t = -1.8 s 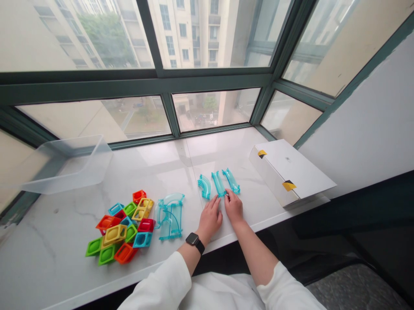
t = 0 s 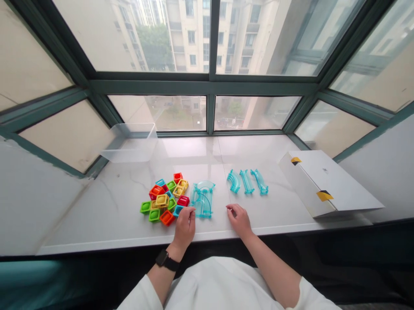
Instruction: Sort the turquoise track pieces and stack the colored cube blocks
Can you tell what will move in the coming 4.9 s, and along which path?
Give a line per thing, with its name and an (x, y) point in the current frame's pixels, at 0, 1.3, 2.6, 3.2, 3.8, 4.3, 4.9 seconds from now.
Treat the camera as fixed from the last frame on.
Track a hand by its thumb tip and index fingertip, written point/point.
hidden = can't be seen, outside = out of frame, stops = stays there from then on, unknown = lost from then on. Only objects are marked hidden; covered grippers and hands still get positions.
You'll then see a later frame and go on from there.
curved turquoise track piece: (206, 201) (213, 210) (225, 199) (225, 197) (229, 198) (228, 189) (237, 177)
left hand: (193, 213)/(195, 210) (202, 220)/(210, 216) (221, 214)/(223, 209) (223, 210)/(219, 221) (225, 213)/(227, 218) (226, 203)/(229, 201) (236, 189)/(237, 186)
right hand: (229, 210)/(226, 209) (219, 213)/(222, 215) (225, 208)/(228, 214) (224, 212)/(233, 221) (232, 210)/(233, 217) (232, 206)/(232, 206) (243, 190)/(243, 193)

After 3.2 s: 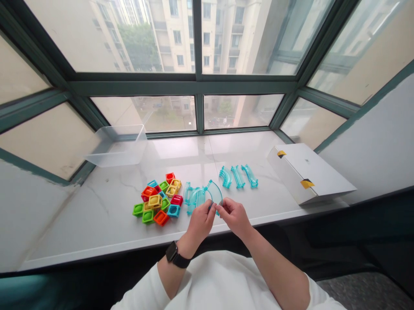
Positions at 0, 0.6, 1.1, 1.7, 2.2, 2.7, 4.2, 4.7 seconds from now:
curved turquoise track piece: (217, 192) (220, 193) (220, 185) (228, 173) stops
left hand: (215, 205)/(212, 215) (218, 207)/(220, 211) (218, 198)/(221, 196) (227, 184)/(229, 181) (225, 180)/(227, 177) (224, 180)/(226, 177) (224, 180)/(225, 177) (220, 180)/(220, 176)
right hand: (217, 206)/(225, 214) (225, 203)/(226, 211) (225, 200)/(225, 201) (235, 184)/(235, 188) (232, 181)/(232, 184) (231, 180)/(231, 184) (231, 181)/(231, 183) (233, 184)/(233, 184)

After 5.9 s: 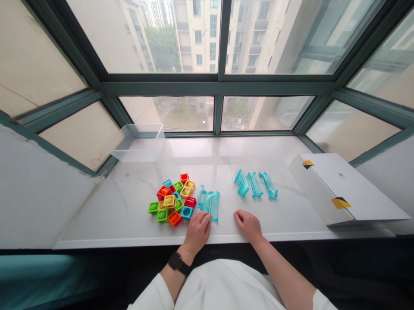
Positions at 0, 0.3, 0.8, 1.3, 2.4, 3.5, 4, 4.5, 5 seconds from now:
curved turquoise track piece: (212, 201) (217, 204) (218, 204) (218, 204) (233, 206) (238, 212) (233, 195) (242, 191) (246, 182)
left hand: (208, 222)/(213, 217) (210, 226)/(219, 221) (209, 226)/(219, 221) (212, 225)/(219, 222) (225, 211)/(223, 214) (229, 219)/(235, 214) (229, 208)/(229, 206) (241, 202)/(239, 199) (248, 195)/(249, 189)
right hand: (237, 214)/(235, 218) (237, 214)/(235, 217) (219, 202)/(219, 188) (221, 204)/(221, 194) (242, 207)/(243, 193) (244, 203)/(244, 209) (238, 212)/(237, 205) (246, 209)/(242, 204) (256, 197)/(251, 194)

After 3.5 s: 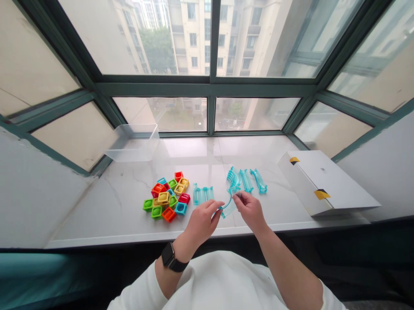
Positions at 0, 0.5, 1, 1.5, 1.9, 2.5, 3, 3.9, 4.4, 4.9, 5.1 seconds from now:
curved turquoise track piece: (229, 205) (225, 189) (232, 185) (237, 177) stops
left hand: (220, 210)/(226, 206) (220, 200)/(221, 199) (231, 195)/(230, 193) (238, 189)/(239, 184) (234, 183)/(234, 178) (232, 180)/(234, 177) (232, 181)/(234, 178) stops
right hand: (234, 195)/(234, 202) (228, 204)/(227, 199) (236, 201)/(232, 197) (245, 190)/(241, 188) (245, 182)/(241, 181) (241, 182)/(236, 179) (241, 183)/(236, 180) (240, 184)/(237, 178) (240, 184)/(237, 177) (241, 187)/(241, 175) (241, 187)/(241, 175)

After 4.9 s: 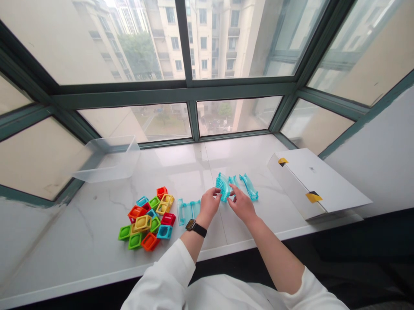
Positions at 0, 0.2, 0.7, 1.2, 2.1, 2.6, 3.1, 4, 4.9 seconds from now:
curved turquoise track piece: (182, 212) (182, 212) (182, 212) (182, 212) (182, 212) (182, 212) (181, 212) (175, 203) (206, 226)
left hand: (220, 194)/(222, 191) (220, 194)/(222, 192) (220, 194)/(221, 192) (219, 194)/(221, 192) (204, 196)/(205, 199) (177, 218)/(181, 209) (183, 216)/(184, 207) (174, 212)/(170, 201) (214, 237)/(216, 221)
right hand: (230, 198)/(229, 185) (230, 197)/(229, 185) (230, 197)/(228, 185) (229, 196)/(227, 188) (233, 207)/(230, 197) (203, 234)/(200, 221) (195, 239)/(190, 226) (197, 238)/(193, 228) (208, 215)/(208, 215)

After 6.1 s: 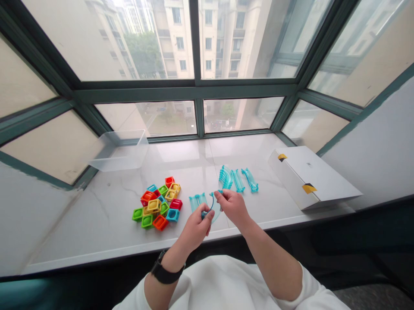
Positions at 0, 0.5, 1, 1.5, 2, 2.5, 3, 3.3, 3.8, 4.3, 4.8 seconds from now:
curved turquoise track piece: (215, 208) (218, 209) (215, 193) (225, 184) (229, 173) stops
left hand: (215, 211)/(209, 218) (216, 213)/(214, 218) (208, 199)/(212, 205) (224, 195)/(228, 194) (225, 186)/(226, 184) (225, 180)/(226, 177) stops
right hand: (215, 192)/(220, 204) (219, 190)/(225, 205) (215, 214)/(215, 201) (231, 202)/(227, 198) (241, 184)/(237, 183) (234, 180)/(230, 179) stops

